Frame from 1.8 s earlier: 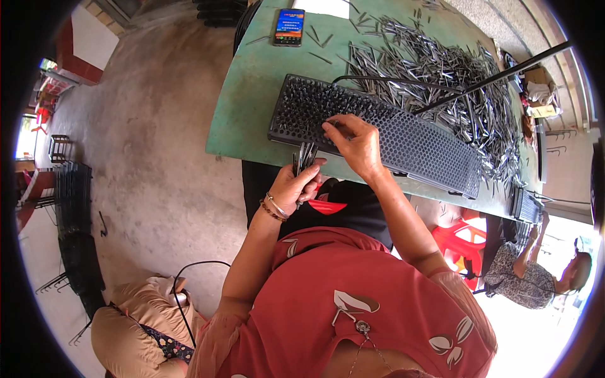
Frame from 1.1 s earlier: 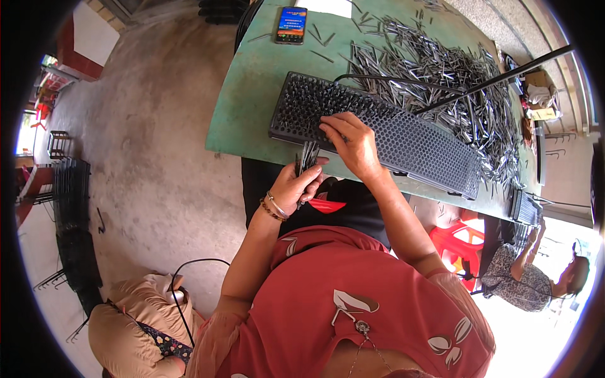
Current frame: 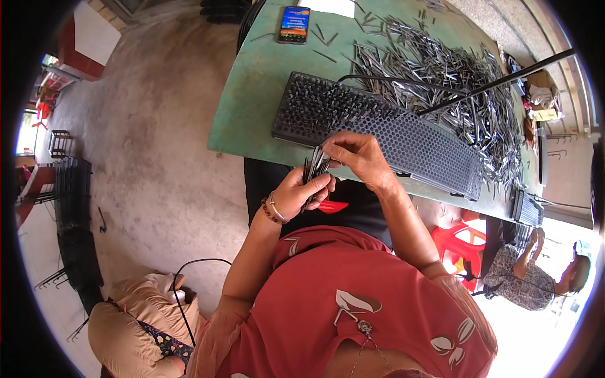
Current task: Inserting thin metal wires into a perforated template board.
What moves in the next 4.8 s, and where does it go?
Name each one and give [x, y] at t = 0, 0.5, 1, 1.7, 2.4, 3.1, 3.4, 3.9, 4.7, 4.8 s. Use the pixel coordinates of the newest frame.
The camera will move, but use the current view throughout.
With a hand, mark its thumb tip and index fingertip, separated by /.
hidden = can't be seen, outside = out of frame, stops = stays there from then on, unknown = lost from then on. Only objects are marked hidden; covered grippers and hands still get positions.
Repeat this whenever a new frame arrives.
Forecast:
bundle of thin metal wires: [315, 168] [304, 161] [307, 165] [310, 163] [316, 166] [314, 168] [317, 167] [330, 168] [329, 173] [328, 173]
small pinch of thin metal wires: hidden hidden hidden hidden hidden hidden hidden [341, 150] [349, 137] [349, 131]
left hand: [327, 178]/[337, 170] [315, 171]/[325, 163] [317, 171]/[327, 168] [321, 169]/[331, 165] [326, 177]/[336, 171] [325, 174]/[334, 170] [328, 173]/[337, 172] [343, 174]/[350, 171] [338, 165]/[350, 162] [336, 166]/[347, 163]
right hand: [326, 149]/[325, 150] [326, 121]/[329, 115] [317, 134]/[320, 123] [334, 119]/[334, 113] [324, 142]/[323, 136] [335, 130]/[336, 122] [330, 139]/[330, 127] [350, 134]/[351, 134] [358, 120]/[356, 121] [360, 115]/[359, 115]

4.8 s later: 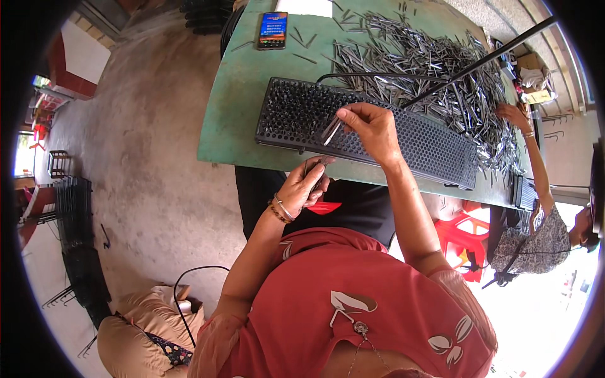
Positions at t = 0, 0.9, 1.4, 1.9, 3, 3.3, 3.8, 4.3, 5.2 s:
small pinch of thin metal wires: hidden hidden hidden hidden hidden hidden hidden [323, 147] [320, 132]
left hand: [321, 167]/[333, 163] [325, 173]/[326, 179] [323, 173]/[326, 178] [322, 173]/[327, 177] [322, 168]/[322, 174] [324, 163]/[330, 163] stops
right hand: [340, 113]/[341, 114] [340, 115]/[341, 115] [334, 122]/[336, 117] [336, 123]/[337, 118] [327, 143]/[327, 136] [332, 121]/[333, 116] [317, 133]/[319, 124] [329, 133]/[329, 132] [324, 132]/[324, 124]

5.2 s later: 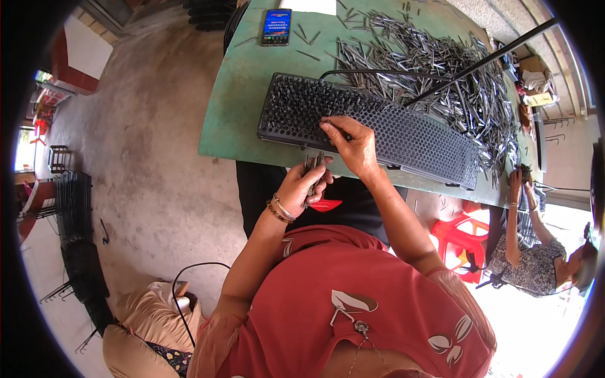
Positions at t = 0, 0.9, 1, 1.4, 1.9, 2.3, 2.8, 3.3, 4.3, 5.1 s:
bundle of thin metal wires: [312, 170] [315, 175] [316, 175] [318, 175] [331, 168] [330, 167] [332, 169] [337, 169] [328, 173] [320, 164]
left hand: [322, 166]/[330, 163] [325, 171]/[334, 166] [325, 171]/[334, 165] [330, 170]/[340, 166] [340, 160]/[350, 161] [339, 161]/[349, 162] [341, 163]/[350, 163] [345, 168]/[354, 167] [337, 168]/[346, 163] [330, 160]/[339, 158]
right hand: [327, 128]/[326, 120] [326, 136]/[323, 123] [326, 137]/[322, 125] [332, 142]/[334, 139] [360, 128]/[357, 130] [357, 107]/[357, 102] [346, 117]/[345, 107] [349, 118]/[349, 108] [346, 113]/[347, 108] [333, 140]/[334, 139]

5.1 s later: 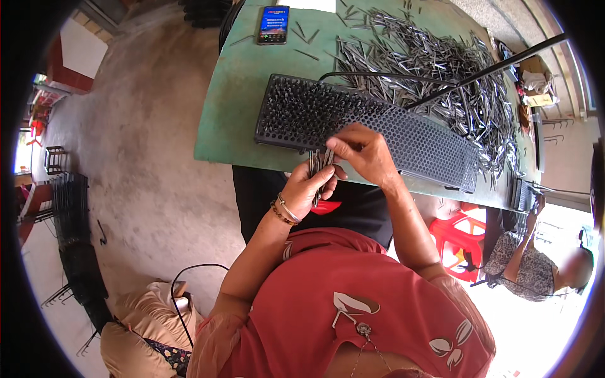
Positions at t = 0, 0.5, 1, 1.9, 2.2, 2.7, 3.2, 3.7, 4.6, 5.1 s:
bundle of thin metal wires: [320, 170] [317, 170] [320, 175] [323, 182] [323, 182] [323, 181] [320, 183] [317, 183] [334, 175] [327, 178]
small pinch of thin metal wires: [329, 157] [340, 135] [334, 119] [334, 118] hidden hidden hidden hidden hidden hidden
left hand: [330, 167]/[339, 164] [328, 166]/[337, 166] [327, 170]/[338, 162] [333, 177]/[344, 169] [333, 177]/[345, 170] [335, 177]/[346, 170] [329, 179]/[339, 169] [328, 178]/[338, 168] [348, 169]/[356, 165] [339, 168]/[349, 170]
right hand: [332, 146]/[333, 144] [350, 120]/[349, 123] [340, 114]/[342, 108] [340, 115]/[341, 110] [331, 125]/[333, 117] [339, 145]/[338, 145] [335, 126]/[337, 118] [326, 137]/[328, 125] [356, 117]/[357, 111] [348, 138]/[350, 131]

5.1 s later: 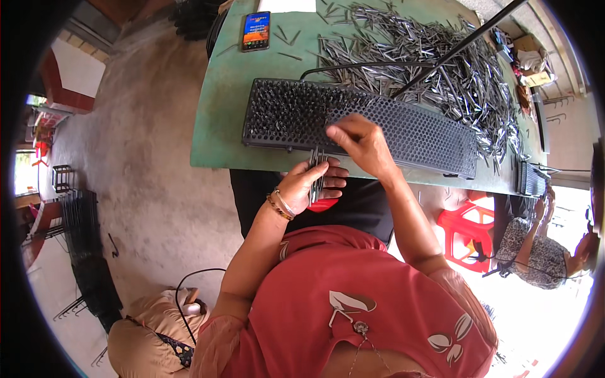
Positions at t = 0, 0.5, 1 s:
bundle of thin metal wires: [317, 174] [335, 165] [331, 171]
left hand: [327, 163]/[338, 164] [345, 166]/[356, 167] [341, 161]/[351, 164]
right hand: [333, 132]/[335, 125] [345, 143]/[343, 144] [348, 106]/[348, 98]

